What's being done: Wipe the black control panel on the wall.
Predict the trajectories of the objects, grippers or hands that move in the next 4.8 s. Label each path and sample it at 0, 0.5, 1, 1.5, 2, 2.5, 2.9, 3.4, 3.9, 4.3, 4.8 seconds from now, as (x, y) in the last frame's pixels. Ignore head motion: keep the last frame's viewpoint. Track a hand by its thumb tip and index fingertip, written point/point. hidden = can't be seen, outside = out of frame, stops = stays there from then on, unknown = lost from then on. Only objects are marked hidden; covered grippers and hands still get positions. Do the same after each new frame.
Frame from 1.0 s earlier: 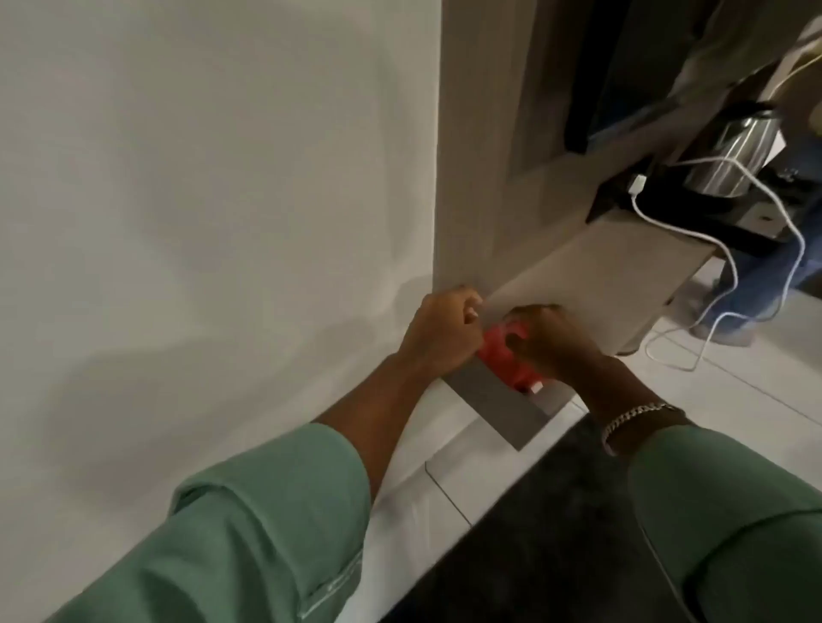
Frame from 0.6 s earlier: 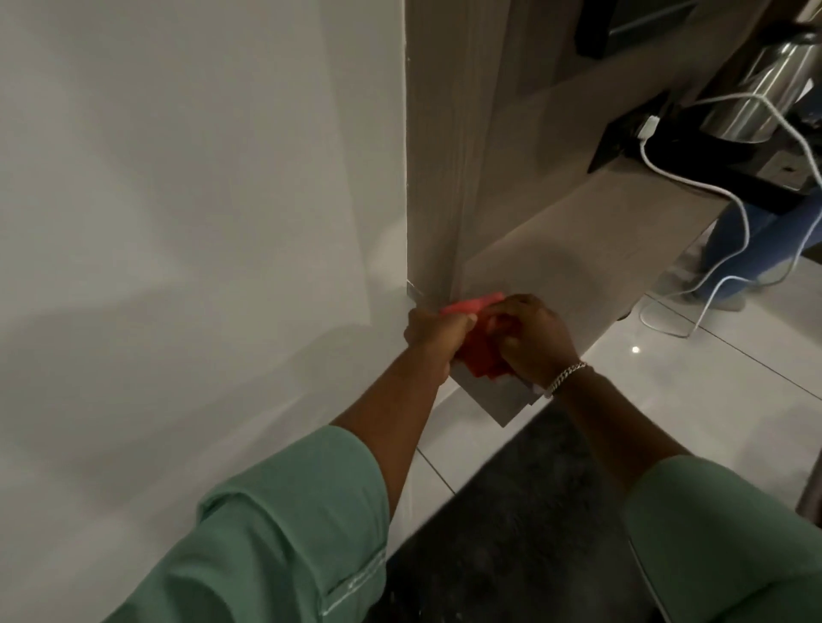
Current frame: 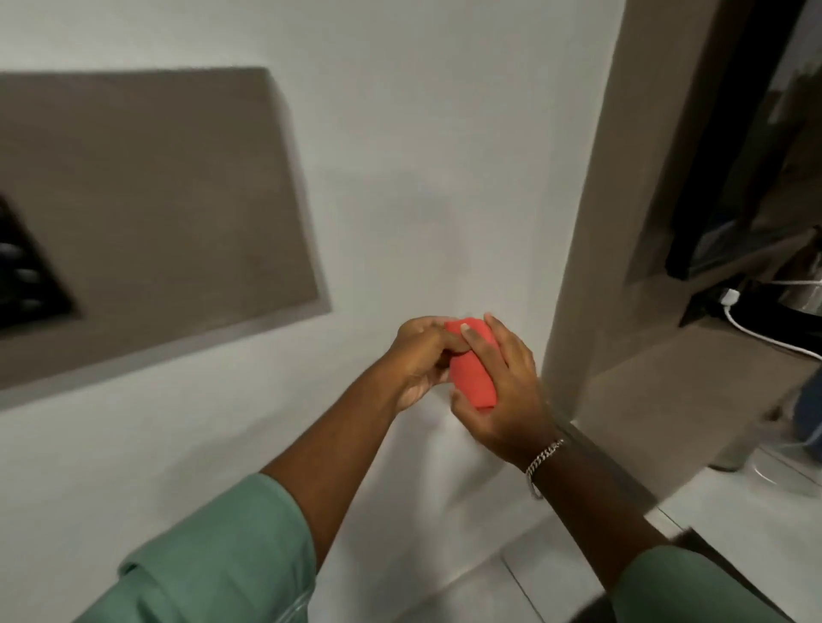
red rag: (474, 362) (22, 265) outside outside (1, 260) (43, 282) (40, 283) outside outside outside outside
left hand: (467, 349)/(470, 329) outside outside outside outside outside outside outside outside outside outside
right hand: (454, 388)/(467, 326) (4, 306)/outside outside outside outside outside/(46, 237) outside/(50, 239) outside/(10, 285) outside outside outside

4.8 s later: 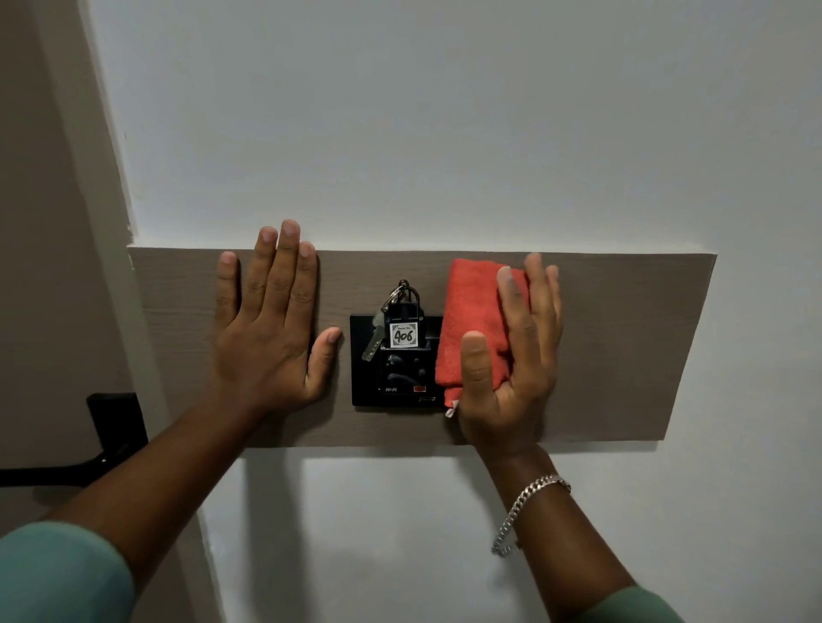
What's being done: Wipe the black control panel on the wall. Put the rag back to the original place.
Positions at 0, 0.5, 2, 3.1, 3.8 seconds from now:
red rag: (480, 329) (426, 355) (459, 406) outside outside
left hand: (332, 317)/(299, 236) (333, 316)/(300, 236) (337, 356)/(304, 270) outside outside
right hand: (477, 326)/(507, 271) (375, 370)/(406, 310) (442, 406)/(500, 371) outside outside

